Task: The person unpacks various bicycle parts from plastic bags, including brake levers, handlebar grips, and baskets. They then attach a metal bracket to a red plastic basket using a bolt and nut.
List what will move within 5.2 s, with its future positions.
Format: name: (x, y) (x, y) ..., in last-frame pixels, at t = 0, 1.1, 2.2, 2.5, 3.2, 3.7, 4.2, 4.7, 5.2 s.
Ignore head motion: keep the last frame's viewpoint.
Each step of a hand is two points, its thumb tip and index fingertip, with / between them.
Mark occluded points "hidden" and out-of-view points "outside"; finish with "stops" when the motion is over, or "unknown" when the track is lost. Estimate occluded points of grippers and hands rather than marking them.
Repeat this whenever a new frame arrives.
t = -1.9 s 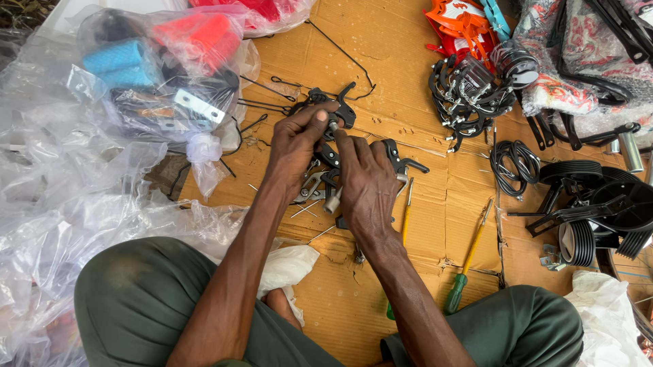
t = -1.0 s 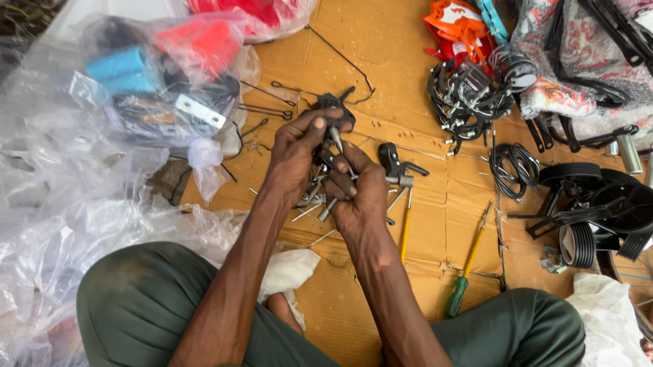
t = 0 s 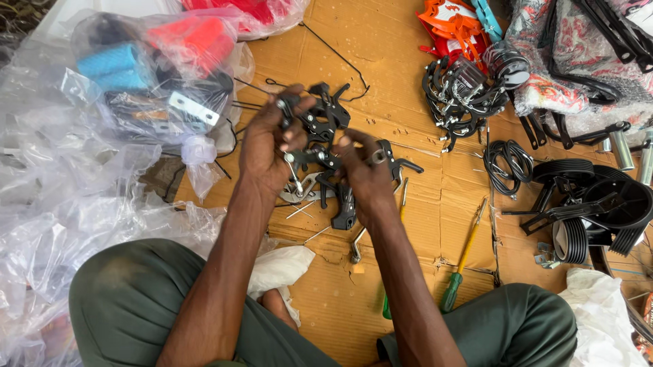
Y-shaped socket wrench: (365, 158) (340, 186) (343, 199) (335, 215) (338, 237) stops
black brake caliper: (290, 127) (307, 128) (315, 129) (301, 147) (298, 137) (300, 141) (303, 142) (399, 131) (489, 102)
left hand: (274, 99)/(294, 89) (304, 109)/(324, 88) (339, 124)/(339, 121) (323, 114)/(328, 139) (313, 96)/(317, 114) (324, 106)/(323, 130) (316, 96)/(314, 100) (316, 109)/(314, 107) (239, 99)/(238, 104)
right hand: (340, 140)/(342, 135) (317, 175)/(310, 173) (325, 180)/(315, 174) (327, 192)/(297, 163) (350, 232)/(304, 198) (328, 188)/(308, 161) (297, 177)/(302, 151) (404, 128)/(404, 126) (484, 106)/(485, 111)

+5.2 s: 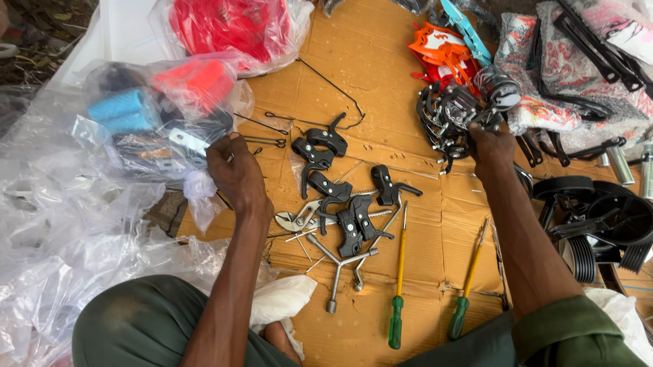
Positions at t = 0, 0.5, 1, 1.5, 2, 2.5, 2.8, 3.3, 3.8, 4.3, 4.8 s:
large clear parts bag: (163, 124) (164, 123) (159, 116) (193, 140) (193, 136) (184, 133) (193, 129) (186, 120) (211, 108) (215, 124) (213, 140)
blue handlebar grips pack: (120, 112) (118, 113) (112, 96) (158, 117) (143, 114) (148, 111) (155, 109) (148, 98) (165, 80) (178, 97) (176, 115)
red handlebar grips pack: (196, 84) (195, 85) (188, 72) (238, 124) (230, 127) (232, 121) (230, 119) (222, 93) (251, 89) (250, 97) (241, 104)
silver groove-joint pliers: (303, 219) (303, 219) (303, 219) (303, 219) (303, 219) (303, 219) (303, 219) (303, 219) (255, 187) (287, 184) (294, 184)
black wire stay: (333, 86) (333, 86) (349, 89) (372, 71) (266, 196) (266, 196) (266, 196) (266, 196) hidden hidden hidden
black brake lever: (386, 186) (386, 186) (386, 186) (386, 186) (386, 186) (386, 186) (386, 186) (386, 186) (386, 186) (349, 162) (336, 159)
bunch of black brake levers: (347, 214) (347, 214) (347, 214) (347, 214) (347, 214) (347, 214) (347, 214) (347, 214) (279, 176) (203, 173) (203, 173)
left hand: (235, 134)/(235, 138) (219, 141)/(233, 140) (167, 124)/(175, 134) (228, 152)/(251, 156) (170, 124)/(171, 122) (134, 121)/(82, 126) (187, 133)/(165, 135) (104, 93)/(128, 136) (112, 83)/(139, 128) (150, 103)/(165, 128) (135, 117)/(154, 142)
right hand: (475, 125)/(476, 129) (420, 132)/(411, 117) (366, 137)/(376, 116) (413, 122)/(408, 122) (316, 225)/(314, 222) (258, 111)/(264, 102) (244, 143)/(258, 123) (372, 194)/(414, 176) (270, 187)/(291, 154) (338, 174)/(364, 157) (304, 197)/(312, 169)

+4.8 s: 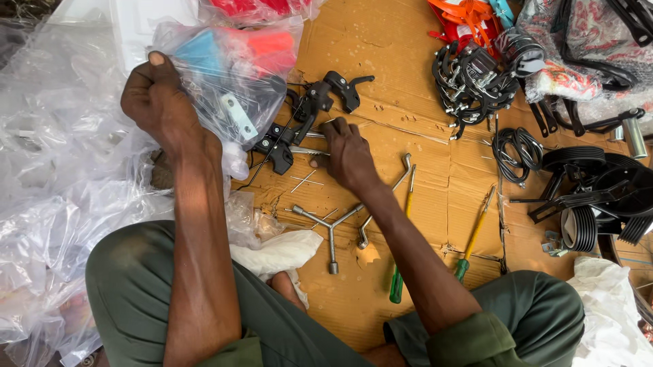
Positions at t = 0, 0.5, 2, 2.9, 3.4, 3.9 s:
large clear parts bag: (233, 87) (218, 82) (328, 122) (331, 118) (331, 116) (327, 125)
blue handlebar grips pack: (198, 56) (183, 53) (317, 93) (335, 85) (334, 107) (324, 120)
red handlebar grips pack: (263, 51) (252, 39) (353, 87) (362, 75) (368, 100) (356, 108)
silver groove-joint pliers: (304, 145) (319, 138) (381, 235) stops
black brake lever: (354, 102) (344, 73) stops
left hand: (155, 55)/(174, 84) (146, 62)/(156, 92) (311, 97)/(312, 102) (335, 98)/(330, 104) (293, 91)/(297, 92) (298, 94)/(304, 99)
right hand: (314, 157)/(323, 130) (346, 161)/(351, 136) (400, 125)/(398, 120) (347, 99)/(347, 99) (390, 102)/(389, 102) (362, 87)/(356, 98)

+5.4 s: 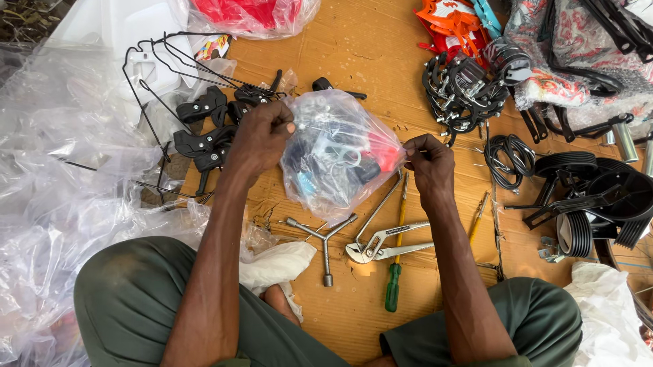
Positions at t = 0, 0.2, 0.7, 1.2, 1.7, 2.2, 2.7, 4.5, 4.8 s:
large clear parts bag: (335, 153) (339, 156) (337, 155) (339, 154) (352, 140) (364, 125) (377, 132) (87, 81) (100, 86)
blue handlebar grips pack: (305, 185) (307, 189) (306, 186) (308, 186) (319, 186) stops
red handlebar grips pack: (384, 153) (386, 152) (382, 155) (384, 154) (396, 136) (415, 134) (412, 129) stops
left hand: (288, 131)/(287, 129) (305, 131)/(298, 130) (303, 119)/(302, 117) (311, 117)/(305, 119) (309, 95)/(312, 100) (291, 74)/(296, 86) (318, 99)/(299, 62) (70, 106)/(14, 98) (251, 97)/(240, 76)
right hand: (407, 148)/(403, 147) (410, 147)/(406, 142) (399, 152)/(399, 144) (400, 152)/(399, 145) (419, 117)/(424, 108) (449, 77)/(451, 68) (463, 74)/(460, 72) (381, 177)/(393, 149) (379, 166)/(379, 143)

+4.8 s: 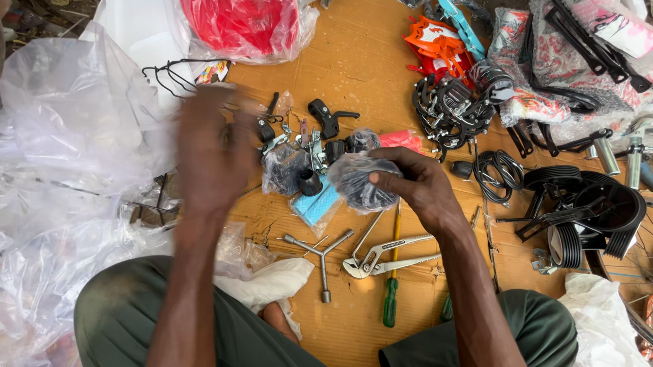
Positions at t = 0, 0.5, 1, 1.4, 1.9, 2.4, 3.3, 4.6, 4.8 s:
small clear pedal bag: (364, 181) (354, 183) (346, 188) (348, 176) (314, 167) (328, 174) (347, 158) (282, 137) (290, 139)
small black plastic cap: (461, 169) (461, 169) (461, 169) (461, 169) (456, 155) (363, 166) hidden hidden hidden
left hand: (245, 120)/(235, 100) (337, 178)/(336, 179) (335, 170)/(334, 162) (352, 163)/(347, 152) (306, 142)/(307, 141) (326, 153)/(313, 163) (315, 149)/(316, 163) (253, 118)/(269, 101) (269, 121)/(288, 120)
right hand: (372, 182)/(372, 159) (357, 156)/(357, 146) (339, 217)/(353, 172) (406, 161)/(400, 160) (459, 173)/(453, 155) (375, 162)/(381, 147) (386, 143)/(383, 145) (331, 171)/(336, 137) (320, 168)/(325, 150)

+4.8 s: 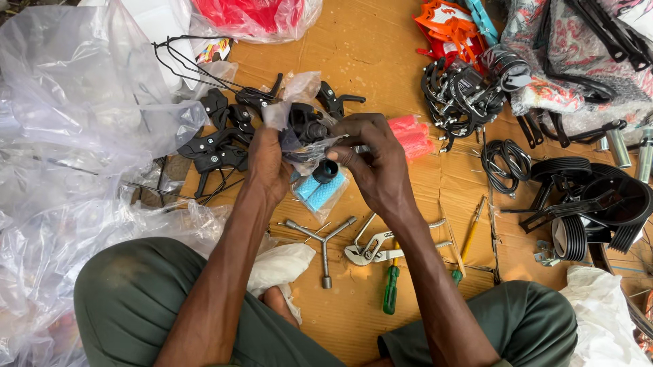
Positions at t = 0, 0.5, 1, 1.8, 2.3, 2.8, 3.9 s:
small clear pedal bag: (299, 122) (285, 125) (309, 133) (336, 126) (230, 75) hidden hidden
black bicycle pedal: (308, 127) (306, 135) (341, 150) (386, 157) (448, 142) (481, 159) (515, 163)
black bicycle pedal: hidden hidden hidden hidden (359, 124) (359, 124) (481, 153)
left hand: (278, 104)/(297, 103) (281, 116)/(303, 117) (314, 119)/(330, 121) (309, 106)/(309, 115) (186, 80)/(193, 85) (110, 101)/(103, 98) (56, 116)/(69, 126)
right hand: (329, 154)/(335, 135) (323, 175)/(323, 169) (338, 156)/(347, 146) (400, 160)/(382, 150) (453, 147)/(452, 152) (444, 164)/(470, 161) (466, 166)/(500, 156)

